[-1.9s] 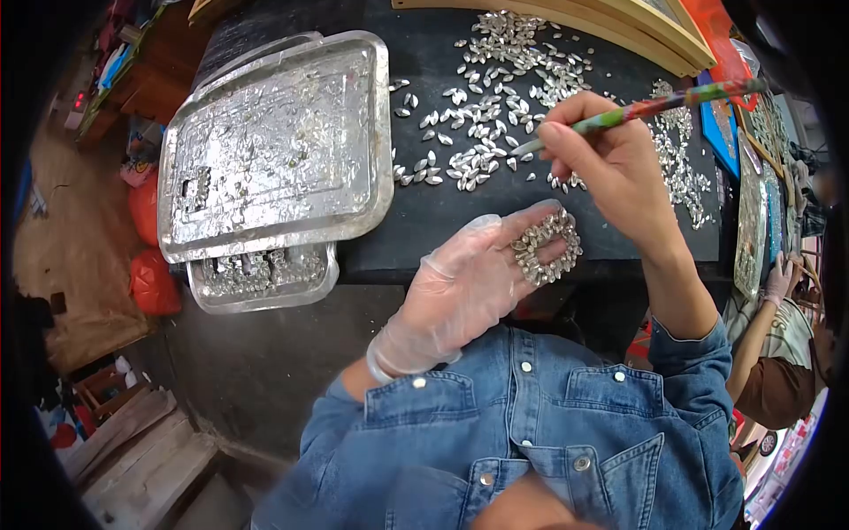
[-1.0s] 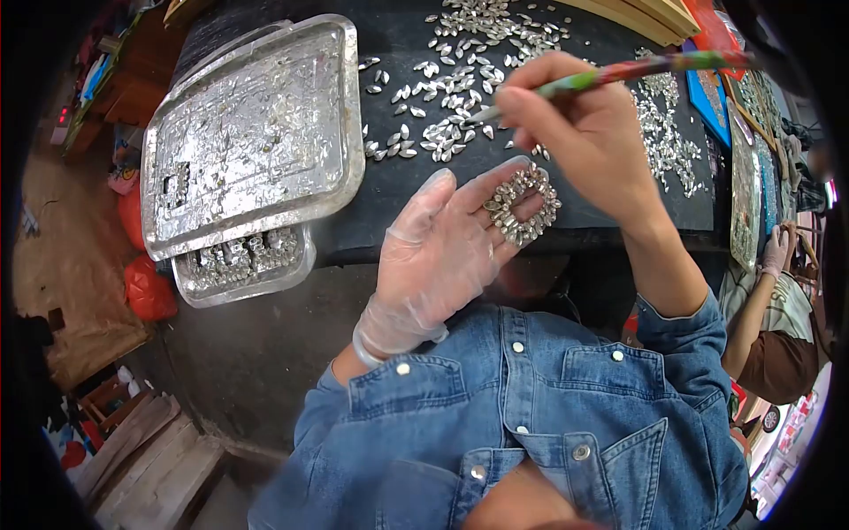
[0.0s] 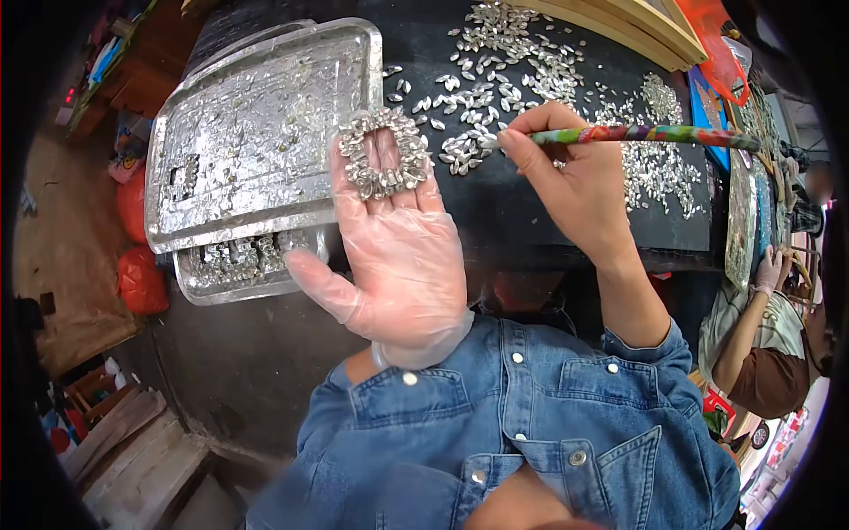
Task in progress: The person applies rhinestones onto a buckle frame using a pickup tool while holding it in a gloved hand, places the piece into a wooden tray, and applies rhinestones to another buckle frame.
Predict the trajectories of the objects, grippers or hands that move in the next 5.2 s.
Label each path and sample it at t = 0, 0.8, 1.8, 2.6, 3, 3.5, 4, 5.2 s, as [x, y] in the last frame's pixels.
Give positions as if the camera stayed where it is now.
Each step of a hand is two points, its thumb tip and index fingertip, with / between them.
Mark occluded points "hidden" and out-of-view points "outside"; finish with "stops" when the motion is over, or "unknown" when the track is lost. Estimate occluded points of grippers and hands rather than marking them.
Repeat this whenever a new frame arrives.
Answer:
colorful rhinestone pickup pen: [624, 134] [643, 196] [635, 227] [662, 177] [629, 167] [677, 86] [559, 117] [636, 71]
rhinestone buckle frame: [383, 152] [413, 138] hidden [422, 116] [434, 116] [503, 124] [476, 120] [471, 118]
left hand: [285, 258]/[346, 143] [308, 238]/[374, 125] unknown
right hand: [512, 142]/[513, 144] [521, 182]/[526, 170] [499, 205]/[503, 193] [569, 145]/[569, 142] [538, 156]/[539, 155] [594, 73]/[591, 71] [527, 55]/[512, 59] [537, 76]/[537, 85]

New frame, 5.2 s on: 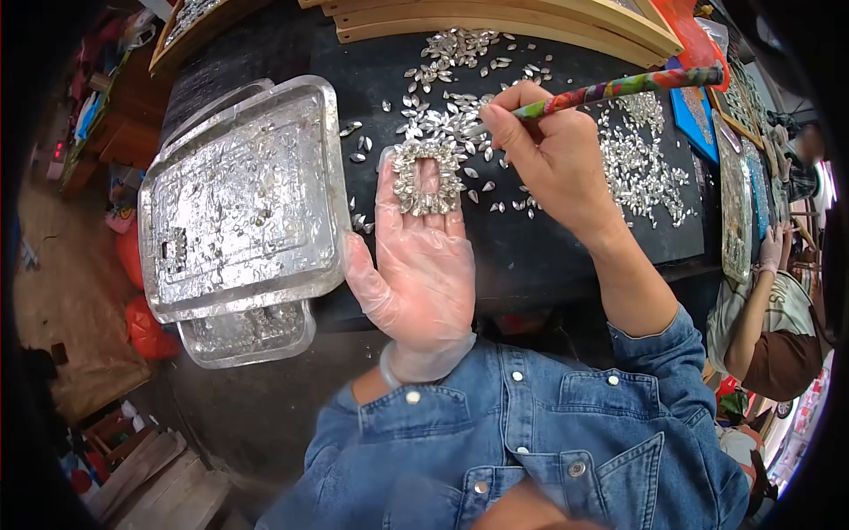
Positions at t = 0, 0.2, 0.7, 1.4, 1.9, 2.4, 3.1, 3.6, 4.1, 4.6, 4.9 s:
colorful rhinestone pickup pen: [600, 91] [599, 90] [663, 104] [649, 263] [645, 268] [662, 243] [611, 76] [641, 98] [640, 171] [643, 163] [626, 146]
rhinestone buckle frame: [427, 176] [426, 177] [455, 181] [455, 180] [457, 180] [444, 179] [450, 180] [454, 181] [468, 183] stops
left hand: [340, 236]/[393, 162] [340, 236]/[394, 161] [351, 224]/[422, 155] [353, 222]/[424, 155] [357, 220]/[423, 155] [355, 224]/[418, 156] unknown
right hand: [492, 117]/[494, 126] [491, 119]/[493, 126] [583, 102]/[575, 109] [533, 239]/[543, 233] [520, 240]/[528, 233] [550, 205]/[556, 202] [519, 96]/[518, 103] [540, 92]/[536, 99] [504, 207]/[507, 200] [495, 208]/[502, 205] [493, 193]/[500, 195]

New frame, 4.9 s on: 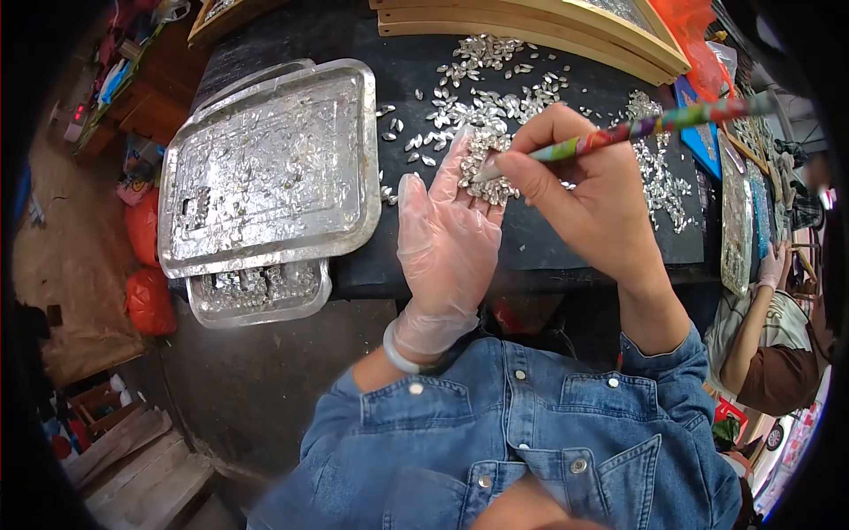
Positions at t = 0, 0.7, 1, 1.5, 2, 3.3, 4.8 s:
colorful rhinestone pickup pen: [626, 131] [668, 179] [688, 234] [699, 255] [721, 251] [619, 189] [648, 199]
rhinestone buckle frame: [490, 166] [499, 170] [547, 202] [606, 221] [610, 214] [452, 277] [443, 278]
left hand: [407, 177]/[470, 137] [399, 174]/[477, 139] [441, 196]/[530, 165] [523, 207]/[594, 184] [535, 199]/[607, 183] [359, 268]/[436, 241] [353, 274]/[426, 238]
right hand: [513, 165]/[519, 167] [623, 159]/[613, 156] [633, 213]/[630, 201] [652, 241]/[656, 228] [684, 237]/[687, 227] [542, 195]/[539, 186] [574, 154]/[549, 131]

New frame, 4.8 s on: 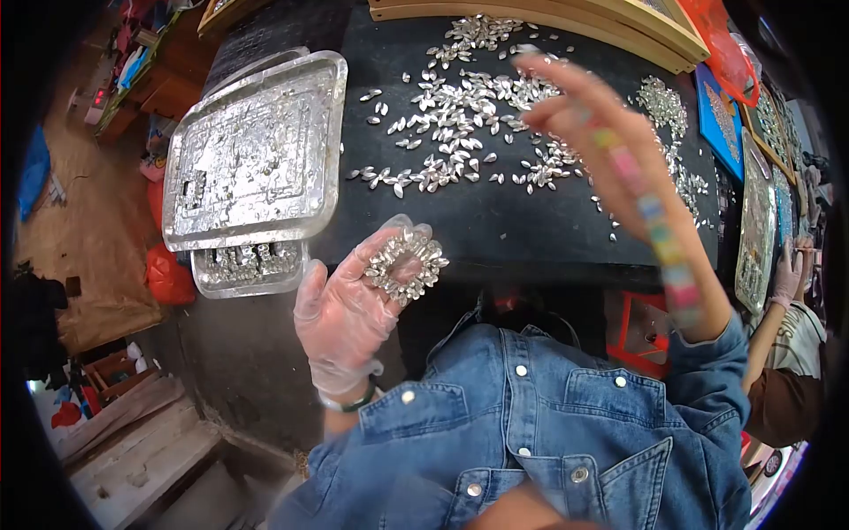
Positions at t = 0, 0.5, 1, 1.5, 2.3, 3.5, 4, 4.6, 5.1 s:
colorful rhinestone pickup pen: [637, 192] [544, 155] [569, 89] [565, 98] [574, 107] [557, 140] [575, 103] [561, 104] [603, 147]
rhinestone buckle frame: [406, 265] [440, 242] [416, 238] [415, 239] [414, 239] [411, 242] [411, 240] [410, 239] [418, 247]
left hand: [315, 256]/[395, 223] [347, 232]/[428, 202] [321, 243]/[398, 204] unknown
right hand: [543, 135]/[516, 109] [493, 108]/[476, 95] [473, 133]/[484, 140] [460, 147]/[474, 151] [465, 136]/[473, 143] [452, 175]/[461, 182] [474, 137]/[482, 145] [465, 146]/[472, 151] [520, 171]/[523, 171]

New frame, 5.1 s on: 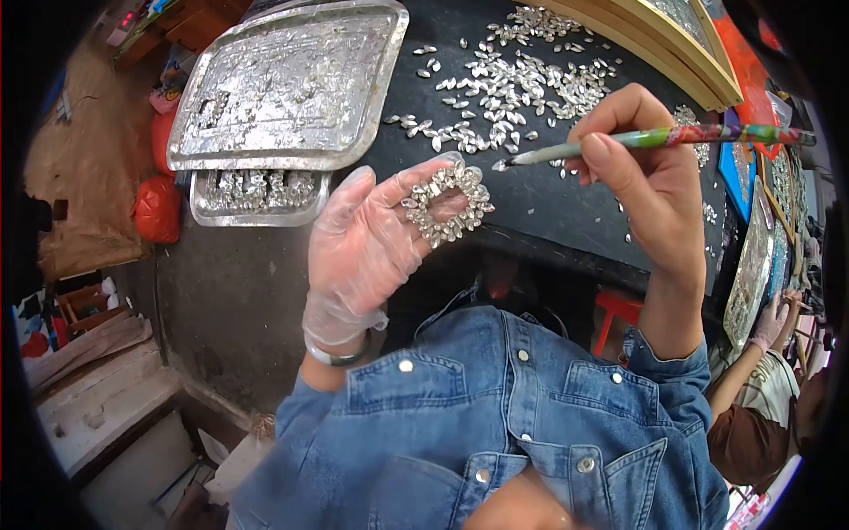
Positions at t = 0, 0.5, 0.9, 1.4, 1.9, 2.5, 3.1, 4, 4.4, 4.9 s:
colorful rhinestone pickup pen: [661, 136] [670, 177] [677, 198] [690, 190] [692, 234] [730, 279] [724, 301] stops
rhinestone buckle frame: [447, 203] [470, 225] [478, 227] [477, 221] [499, 219] [527, 182] outside outside stops
left hand: [355, 175]/[437, 162] [380, 177]/[469, 183] [395, 182]/[482, 188] [388, 179]/[476, 179] [422, 177]/[501, 179] [448, 127]/[540, 141] unknown
right hand: [585, 139]/[585, 140] [571, 195]/[574, 189] [571, 208]/[575, 206] [606, 202]/[607, 199] [622, 242]/[623, 240] [703, 259]/[704, 258] [704, 269]/[709, 267] stops

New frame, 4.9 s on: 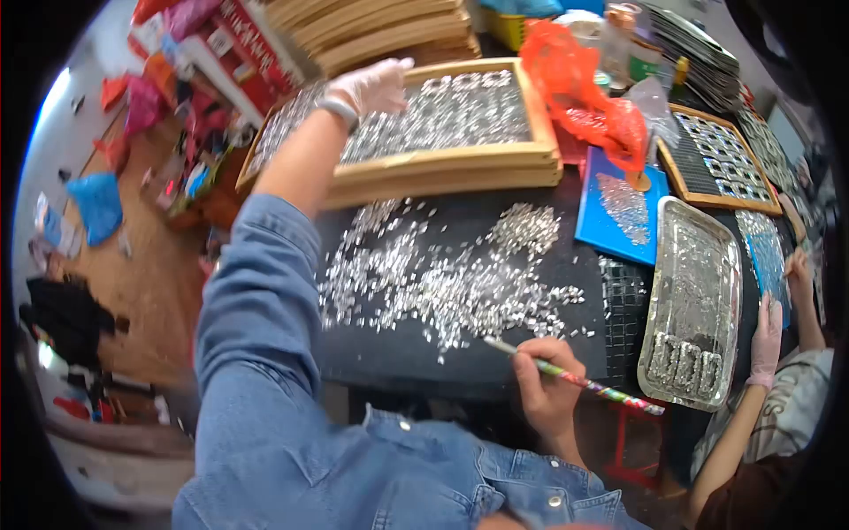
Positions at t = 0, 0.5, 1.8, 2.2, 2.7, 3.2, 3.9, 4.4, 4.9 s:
colorful rhinestone pickup pen: [576, 379] [564, 368] [310, 284] [264, 282] [265, 228] outside [293, 183] [245, 298] [257, 295]
rhinestone buckle frame: hidden hidden hidden hidden [167, 373] [219, 395] [236, 404] [257, 429] [254, 434]
glue-stained metal tray: [235, 297] [235, 297] [233, 310] [212, 333] [220, 270] [371, 63] [405, 67] hidden hidden
metal tray of buckle frames: [246, 350] [246, 350] [246, 350] [246, 350] [246, 350] [246, 350] [246, 350] [241, 317] [243, 316]
left hand: [351, 105]/[366, 96] [172, 273]/[184, 249] [219, 314]/[217, 295] [188, 303]/[194, 302] [167, 354]/[174, 349] [210, 399]/[227, 385] [226, 408]/[243, 390] [242, 425]/[260, 411] [241, 431]/[257, 418]
right hand: [514, 362]/[517, 359] [526, 353]/[524, 350] [295, 327]/[296, 330] [279, 308]/[291, 312] [261, 245]/[269, 242] [430, 21]/[434, 22] [414, 52]/[416, 60] [267, 285]/[266, 285] [276, 292]/[275, 289]

